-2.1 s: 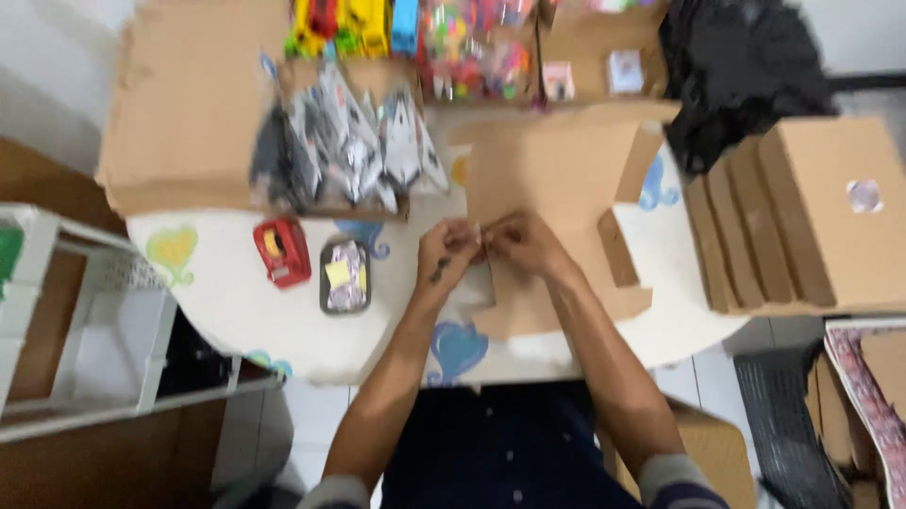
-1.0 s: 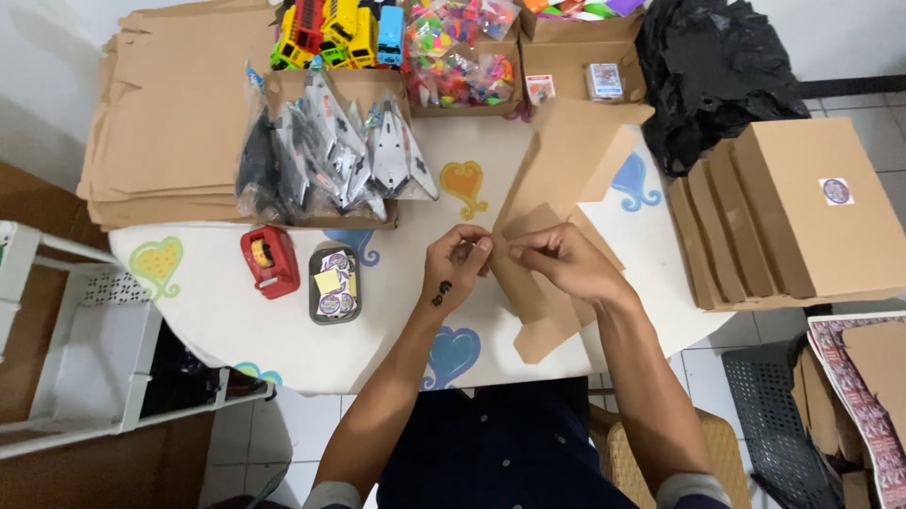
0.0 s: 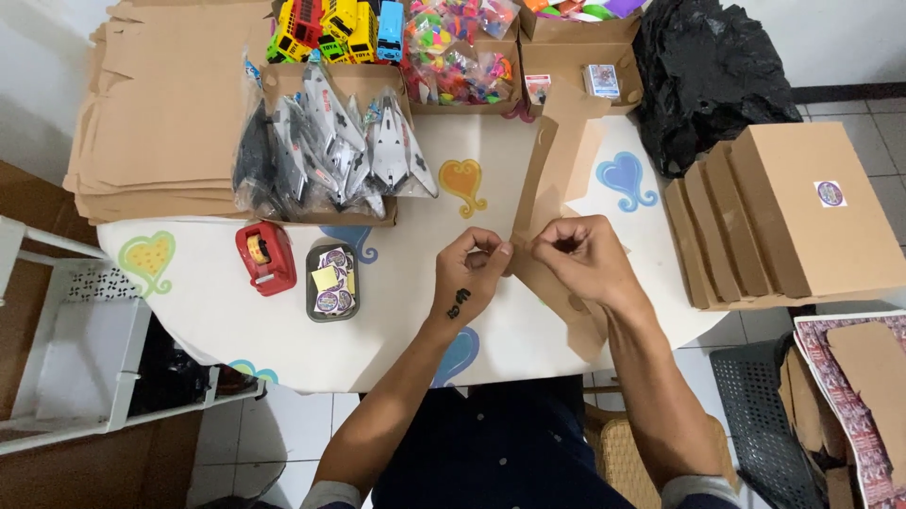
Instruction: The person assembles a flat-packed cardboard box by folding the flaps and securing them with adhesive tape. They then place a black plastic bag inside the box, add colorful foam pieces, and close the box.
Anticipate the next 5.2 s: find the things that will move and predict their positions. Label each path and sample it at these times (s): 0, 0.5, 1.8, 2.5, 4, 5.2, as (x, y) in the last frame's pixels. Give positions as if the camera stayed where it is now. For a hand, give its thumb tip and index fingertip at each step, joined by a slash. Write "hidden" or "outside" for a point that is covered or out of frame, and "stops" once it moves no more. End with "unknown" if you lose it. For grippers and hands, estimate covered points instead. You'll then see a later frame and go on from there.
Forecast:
brown cardboard box with hinged lid: (555, 212) (560, 195) (547, 205) (546, 235) (544, 233) (531, 218)
left hand: (505, 244)/(504, 249) (476, 217)/(477, 204) (483, 274)/(474, 255) (484, 268)/(467, 250) (484, 268)/(461, 243) (482, 183)/(445, 141)
right hand: (535, 251)/(531, 258) (482, 196)/(473, 222) (499, 263)/(500, 268) (498, 267)/(499, 268) (482, 279)/(484, 270) (572, 268)/(601, 247)

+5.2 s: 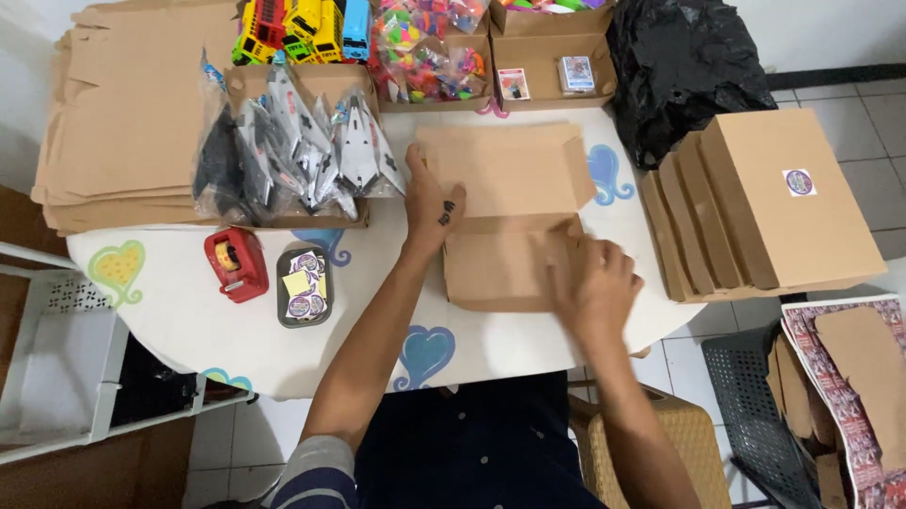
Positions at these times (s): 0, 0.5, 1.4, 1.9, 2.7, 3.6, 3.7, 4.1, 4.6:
brown cardboard box with hinged lid: (507, 219) (503, 207) (498, 210) (498, 210) (496, 210) (495, 207) (496, 206) (512, 219) (525, 225)
left hand: (458, 185)/(418, 144) (542, 266)/(539, 241) (555, 271)/(549, 267) (568, 271)/(558, 269) (571, 271)/(559, 266) (548, 272)/(553, 255) (539, 260)/(540, 248) (445, 226)/(426, 218) (463, 209)/(467, 212)
right hand: (548, 269)/(577, 247) (590, 248)/(579, 267) (572, 265)/(569, 275) (567, 270)/(565, 275) (563, 270)/(560, 276) (570, 271)/(576, 277) (571, 271)/(576, 275) (597, 274)/(590, 271) (599, 257)/(603, 256)

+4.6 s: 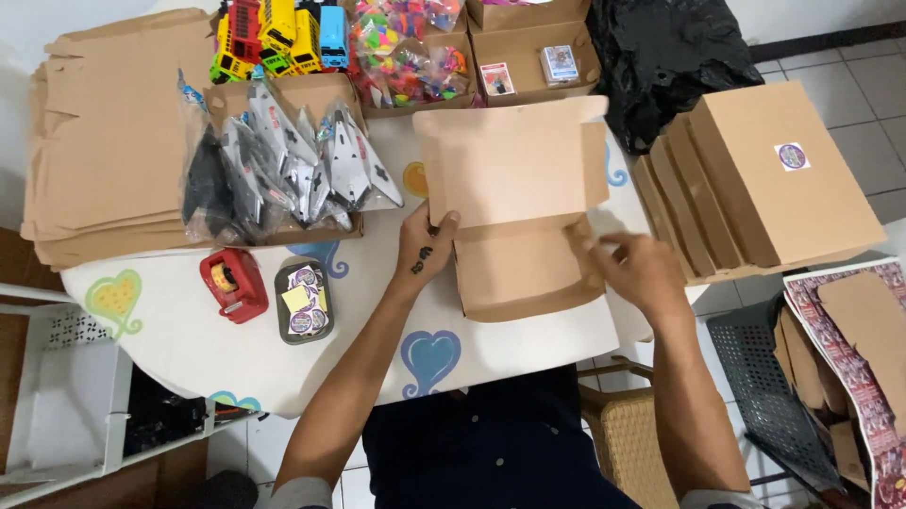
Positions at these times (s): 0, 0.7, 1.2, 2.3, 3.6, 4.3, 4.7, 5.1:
left hand: (455, 209)/(459, 211) (436, 215)/(439, 212) (431, 211)/(427, 203) (420, 215)/(424, 219) (432, 221)/(438, 217) (440, 225)/(441, 219) stops
right hand: (595, 247)/(600, 244) (425, 156)/(445, 205) (455, 200)/(459, 207) (448, 231)/(451, 232) (464, 232)/(462, 242) (457, 229)/(438, 227) (454, 232)/(443, 231) (442, 230)/(439, 237)

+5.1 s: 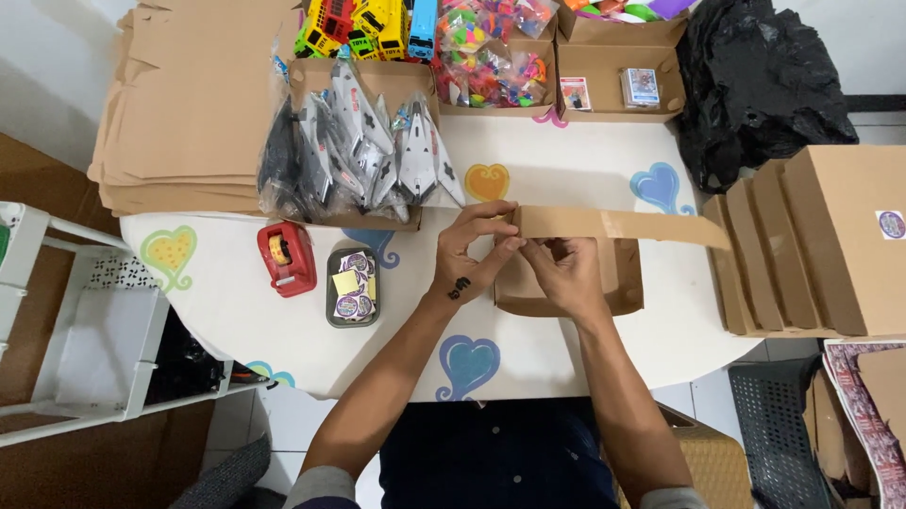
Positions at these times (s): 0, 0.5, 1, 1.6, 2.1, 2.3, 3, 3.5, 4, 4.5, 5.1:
brown cardboard box with hinged lid: (583, 252) (583, 246) (589, 244) (589, 241) (592, 236) (591, 238) (639, 268) (673, 307) (624, 335) (572, 315) (568, 306)
left hand: (519, 235)/(517, 228) (521, 236)/(515, 225) (517, 230)/(515, 219) (516, 229)/(514, 207) (517, 243)/(498, 189) (497, 231)/(494, 191) (570, 291)/(554, 266) (671, 279)/(646, 290) (703, 347)/(667, 350) (625, 248)/(609, 243) (639, 248)/(625, 244)
right hand: (514, 238)/(511, 244) (526, 231)/(510, 247) (522, 240)/(509, 232) (537, 229)/(534, 242) (511, 216)/(514, 242) (512, 238)/(522, 238) (732, 226)/(728, 225) (713, 260)/(705, 260) (723, 312)/(719, 315) (651, 226)/(644, 232) (639, 231)/(637, 238)

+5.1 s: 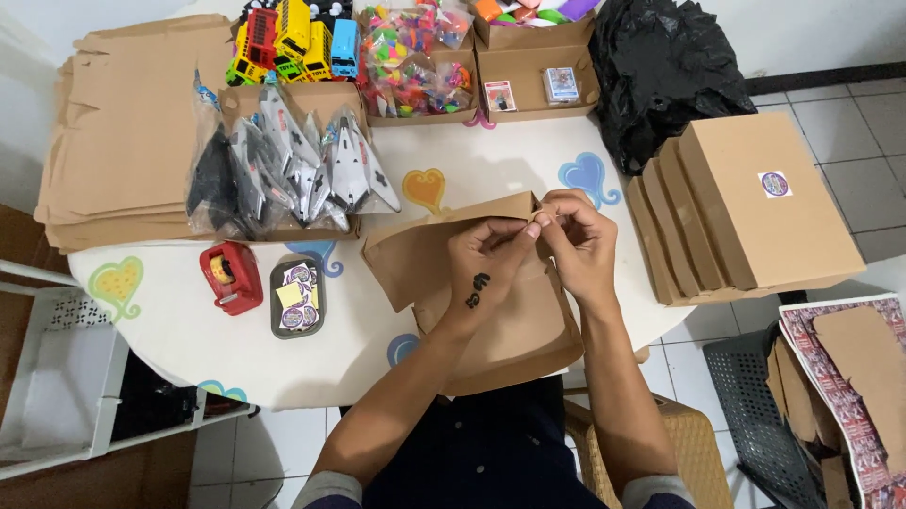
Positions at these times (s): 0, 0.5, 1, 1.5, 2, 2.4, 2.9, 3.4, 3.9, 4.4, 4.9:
brown cardboard box with hinged lid: (484, 290) (484, 292) (484, 286) (486, 285) (504, 287) (500, 288) (496, 259) (485, 239) (484, 222) (480, 202) (480, 199)
left hand: (539, 228)/(530, 226) (531, 227)/(533, 223) (542, 226)/(539, 238) (544, 227)/(548, 248) (470, 256)/(459, 241) (424, 228)/(426, 210) (421, 193)/(414, 172) (439, 218)/(395, 180) (449, 224)/(447, 188) (436, 230)/(438, 207) (429, 225)/(436, 229)
right hand: (539, 212)/(538, 219) (537, 221)/(538, 222) (552, 223)/(548, 221) (561, 225)/(556, 224) (586, 221)/(589, 219) (588, 216)/(591, 221) (582, 182)/(586, 209) (542, 212)/(545, 196) (524, 200)/(557, 164) (542, 192)/(556, 156) (552, 204)/(558, 174)

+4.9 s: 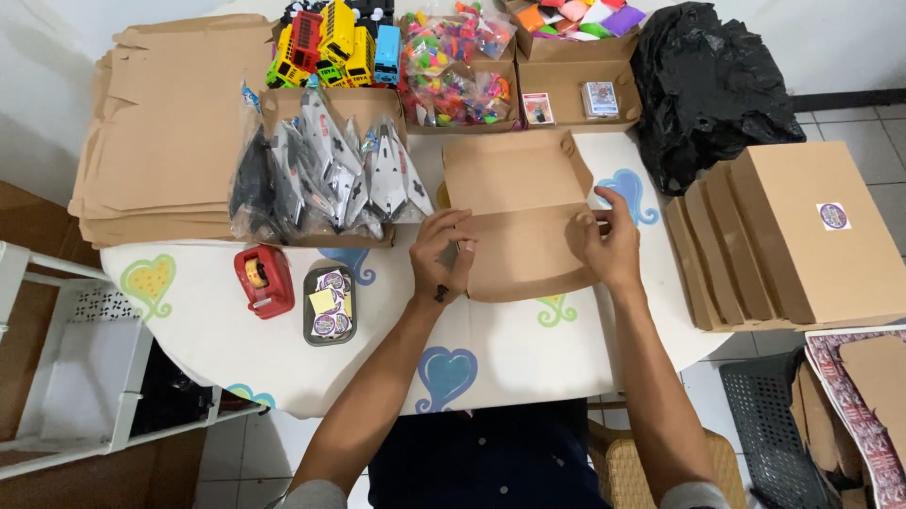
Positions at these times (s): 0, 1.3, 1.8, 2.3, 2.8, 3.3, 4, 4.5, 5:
black plastic bag: hidden hidden (725, 81) (722, 75) (731, 72) (511, 129) (520, 191) (518, 170) (531, 212)
left hand: (471, 238)/(477, 242) (578, 325)/(560, 325) (586, 336)/(564, 337) (584, 331)/(568, 332) (585, 328)/(578, 328) (577, 315)/(545, 267) (443, 193)/(444, 187) (413, 208)/(421, 171) (443, 226)/(429, 177)
right hand: (591, 221)/(598, 190) (775, 219)/(770, 210) (668, 111)/(698, 81) (662, 113)/(687, 106) outside (626, 125)/(616, 125) (595, 198)/(583, 179) (607, 169)/(635, 157) (588, 161)/(604, 151)

